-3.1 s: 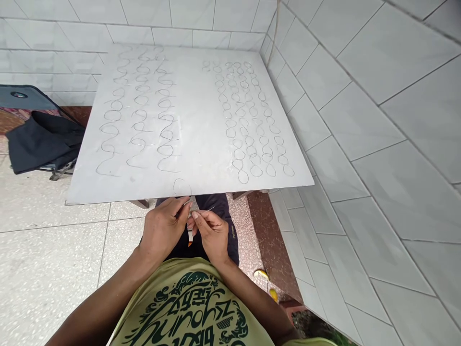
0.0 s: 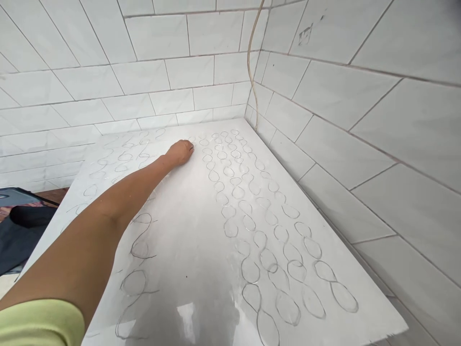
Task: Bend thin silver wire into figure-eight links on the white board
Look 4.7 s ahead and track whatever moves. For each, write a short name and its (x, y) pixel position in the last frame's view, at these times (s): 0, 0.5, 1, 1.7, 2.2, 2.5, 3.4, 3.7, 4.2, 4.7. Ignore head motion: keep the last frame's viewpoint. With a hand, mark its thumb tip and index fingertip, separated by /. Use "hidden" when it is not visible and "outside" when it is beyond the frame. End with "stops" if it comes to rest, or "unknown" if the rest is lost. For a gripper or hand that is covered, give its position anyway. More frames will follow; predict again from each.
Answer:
thin silver wire piece: (192, 146) (196, 174) (194, 254) outside outside outside outside outside outside outside
left hand: (192, 150)/(192, 151) (198, 181)/(197, 173) (195, 247)/(197, 246) outside outside outside outside outside outside outside

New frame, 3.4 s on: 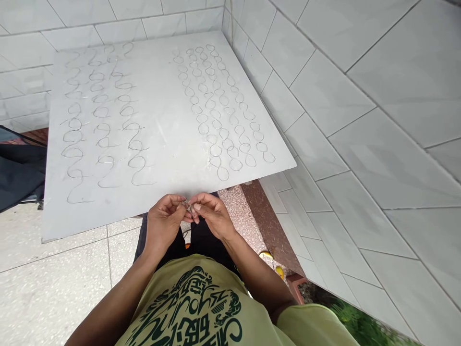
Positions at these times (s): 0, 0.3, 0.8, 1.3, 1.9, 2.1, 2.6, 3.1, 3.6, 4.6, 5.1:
left hand: (188, 205)/(185, 200) (190, 205)/(187, 205) (190, 209)/(187, 207) (193, 208)/(194, 208) (189, 207)/(191, 205) (190, 209)/(192, 208) (191, 216)/(193, 217) (188, 213)/(191, 208) (190, 215)/(191, 214) (184, 212)/(184, 209) (181, 216)/(183, 211)
right hand: (195, 206)/(190, 205) (193, 212)/(192, 210) (195, 214)/(195, 213) (199, 207)/(199, 209) (195, 206)/(195, 205) (195, 206)/(194, 204) (192, 212)/(190, 209) (193, 213)/(187, 217) (197, 201)/(199, 208) (198, 202)/(195, 207) (196, 209)/(194, 208)

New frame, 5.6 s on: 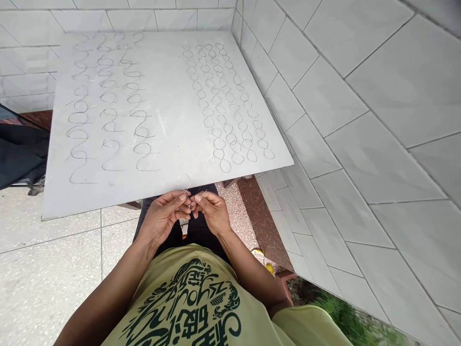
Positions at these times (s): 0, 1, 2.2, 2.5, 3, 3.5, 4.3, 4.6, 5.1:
left hand: (186, 197)/(188, 194) (171, 187)/(173, 188) (159, 162)/(178, 172) (150, 159)/(175, 179) (179, 179)/(184, 180) (173, 175)/(178, 183) (182, 182)/(184, 186) (186, 190)/(188, 193) (170, 173)/(179, 178)
right hand: (197, 197)/(193, 200) (203, 195)/(199, 203) (195, 193)/(192, 201) (193, 195)/(189, 203) (198, 195)/(194, 202) (201, 194)/(197, 201) (197, 190)/(193, 202) (196, 191)/(193, 204) (204, 190)/(198, 200)

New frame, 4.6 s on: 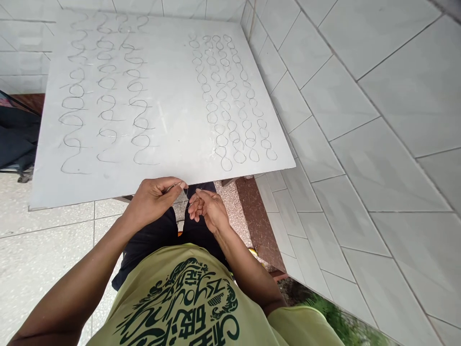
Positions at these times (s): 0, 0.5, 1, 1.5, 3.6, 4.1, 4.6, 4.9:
thin silver wire piece: (188, 194) (185, 192) (182, 193) (184, 197) (145, 37) (147, 32) stops
thin silver wire piece: (193, 40) (193, 40) (193, 40) (193, 40) (193, 40) (188, 40) (178, 77) (183, 113)
left hand: (185, 186)/(186, 190) (169, 168)/(178, 174) (170, 171)/(172, 171) (182, 193)/(183, 195) (144, 33)/(133, 27) (179, 58)/(186, 46) (177, 98)/(181, 93) (182, 126)/(185, 131)

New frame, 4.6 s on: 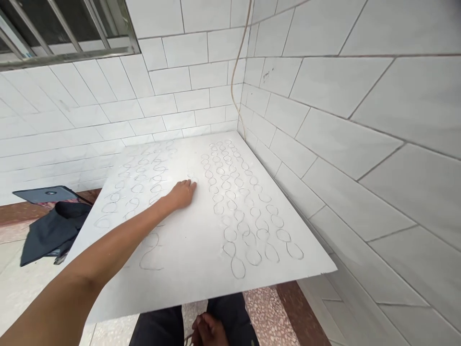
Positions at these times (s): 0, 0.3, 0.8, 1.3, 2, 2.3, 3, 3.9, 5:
thin silver wire piece: (192, 182) (191, 216) (186, 297) (183, 318) (191, 322) (190, 321) (188, 332) (189, 328) (185, 342)
left hand: (192, 193)/(196, 187) (193, 223)/(196, 226) (182, 284)/(182, 285) (178, 315)/(178, 313) (185, 326)/(189, 318) (186, 321)/(192, 312) (183, 332)/(190, 298) (188, 333)/(191, 329) (183, 339)/(185, 336)

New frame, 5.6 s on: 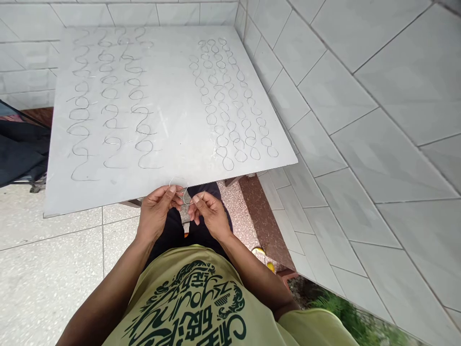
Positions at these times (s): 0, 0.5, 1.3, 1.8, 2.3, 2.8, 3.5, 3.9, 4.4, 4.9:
thin silver wire piece: (184, 197) (183, 200) (183, 195) (184, 211) (172, 221) (175, 220) (183, 212) (181, 202) (182, 199) (180, 194)
left hand: (177, 189)/(181, 190) (170, 184)/(172, 194) (178, 179)/(178, 190) (182, 193)/(182, 207) (168, 205)/(172, 215) (173, 213)/(176, 222) (181, 198)/(184, 206) (183, 208)/(181, 203) (176, 200)/(178, 203) (175, 195)/(176, 200)
right hand: (195, 197)/(193, 205) (200, 198)/(195, 208) (198, 202)/(193, 210) (189, 209)/(186, 209) (174, 215)/(177, 222) (179, 213)/(182, 226) (186, 204)/(182, 203) (186, 189)/(184, 192) (192, 182)/(189, 178) (190, 176)/(187, 173)

